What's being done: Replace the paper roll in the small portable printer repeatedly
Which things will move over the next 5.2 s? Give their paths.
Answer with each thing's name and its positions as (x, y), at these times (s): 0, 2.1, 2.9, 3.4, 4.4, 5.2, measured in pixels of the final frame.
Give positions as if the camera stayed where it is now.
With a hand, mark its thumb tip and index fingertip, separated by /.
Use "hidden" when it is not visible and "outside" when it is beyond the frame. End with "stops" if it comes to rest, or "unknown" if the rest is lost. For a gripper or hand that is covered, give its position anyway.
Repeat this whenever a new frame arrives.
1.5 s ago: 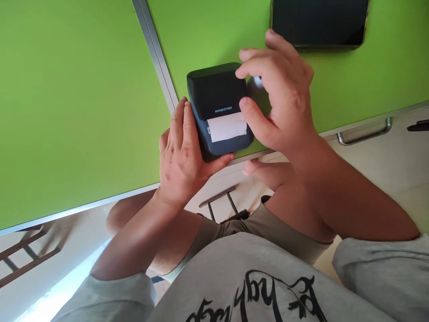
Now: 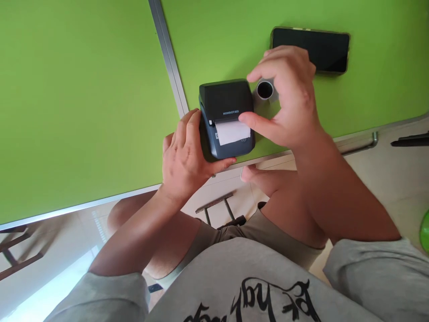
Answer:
white paper roll with narrow core: (233, 131) (321, 68) hidden hidden hidden (303, 74)
white paper roll with wide black core: (264, 92) (264, 92) (264, 92) (268, 87) (277, 74) (257, 91)
right hand: (239, 113)/(245, 87) (296, 72)/(308, 82) (261, 105)/(257, 73) unknown

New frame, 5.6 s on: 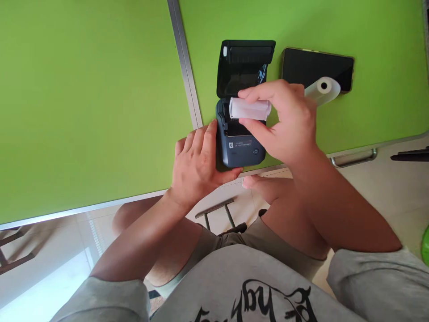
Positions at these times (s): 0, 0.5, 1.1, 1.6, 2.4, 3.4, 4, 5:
white paper roll with wide black core: (250, 109) (244, 109) (243, 126) (245, 129) (249, 142) stops
left hand: (248, 166)/(214, 122) (249, 166)/(215, 122) (244, 169)/(234, 132) (246, 171)/(236, 140) (243, 167)/(233, 130) (249, 172)/(219, 120) stops
right hand: (245, 115)/(244, 104) (241, 114)/(243, 115) (251, 139)/(251, 144) (266, 109)/(274, 64) (246, 124)/(244, 97) (259, 113)/(245, 105) (270, 98)/(250, 101) (275, 100)/(251, 101)

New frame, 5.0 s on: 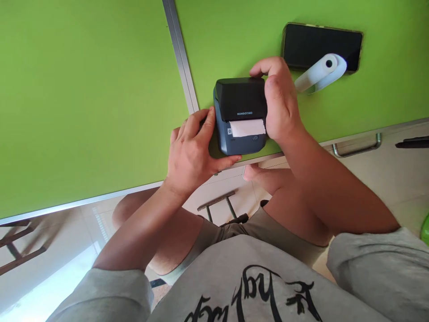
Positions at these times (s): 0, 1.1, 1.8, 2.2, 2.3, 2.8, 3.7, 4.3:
white paper roll with narrow core: (320, 73) (320, 73) (320, 73) (320, 73) (320, 73) (320, 73) (274, 84) (245, 90)
white paper roll with wide black core: (247, 128) (240, 109) (341, 38) (301, 65) (291, 72) (276, 73) (277, 65) (277, 65)
right hand: (273, 77)/(248, 83) (240, 92)/(240, 96) (352, 29)/(313, 20) unknown

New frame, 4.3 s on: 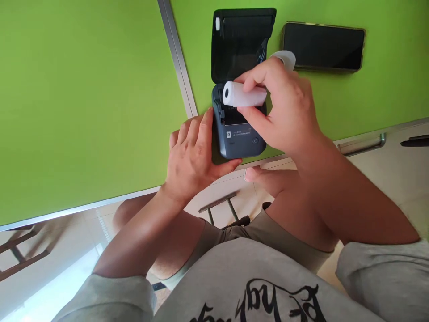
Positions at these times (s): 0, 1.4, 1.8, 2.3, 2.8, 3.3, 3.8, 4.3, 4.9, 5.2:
white paper roll with narrow core: (245, 94) (243, 118) (242, 120) (244, 133) stops
left hand: (248, 160)/(211, 111) (242, 161)/(236, 130) (242, 161)/(234, 132) (242, 161)/(230, 119) (239, 161)/(229, 122) (246, 160)/(215, 108) (245, 159)/(215, 111) (243, 165)/(216, 110) (119, 83)/(160, 91) (116, 90)/(160, 90)
right hand: (246, 106)/(246, 99) (253, 93)/(273, 16) unknown

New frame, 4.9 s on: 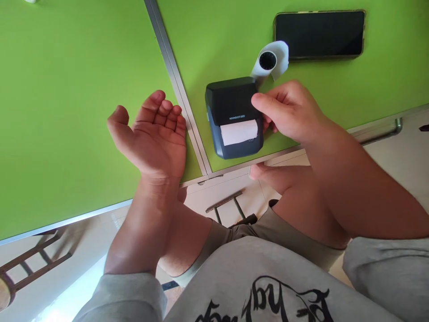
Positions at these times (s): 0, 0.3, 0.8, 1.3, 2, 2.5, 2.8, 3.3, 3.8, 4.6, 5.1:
left hand: (114, 95)/(155, 98) (113, 101)/(155, 97) (129, 100)/(159, 99) (143, 91)/(160, 103) (142, 86)/(163, 120) (188, 128)/(169, 142) (168, 115)/(169, 140) (181, 126)/(198, 156) (226, 139)/(216, 112) (245, 163)/(213, 109) (247, 161)/(217, 108)
right hand: (244, 98)/(266, 125) (244, 97)/(263, 127) (244, 98)/(265, 126) (243, 98)/(266, 126) (243, 99)/(268, 126) (243, 100)/(268, 125) (243, 99)/(268, 125) (243, 99)/(268, 125) (244, 100)/(266, 126) (242, 106)/(275, 128) (243, 118)/(276, 127)

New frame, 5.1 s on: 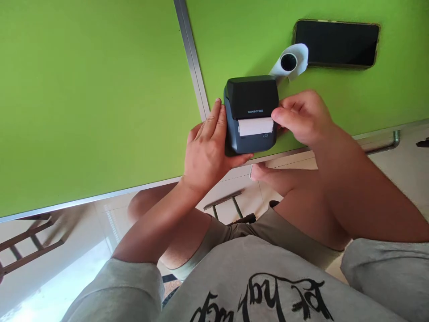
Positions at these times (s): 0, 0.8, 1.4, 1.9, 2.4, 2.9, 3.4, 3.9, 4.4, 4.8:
white paper roll with narrow core: (255, 126) (255, 126) (252, 106) (254, 106) (291, 83) (325, 62) (328, 61) (333, 59) stops
white paper roll with wide black core: (288, 64) (288, 64) (288, 64) (288, 64) (288, 64) (288, 64) (288, 64) (293, 89) (308, 82) (263, 86)
left hand: (257, 156)/(232, 103) (257, 159)/(230, 108) (257, 159)/(230, 110) (257, 156)/(227, 111) (254, 158)/(227, 110) (257, 156)/(227, 109) (257, 155)/(230, 109) stops
right hand: (259, 113)/(289, 126) (251, 70)/(256, 88) (256, 105)/(244, 93) (262, 102)/(243, 94) unknown

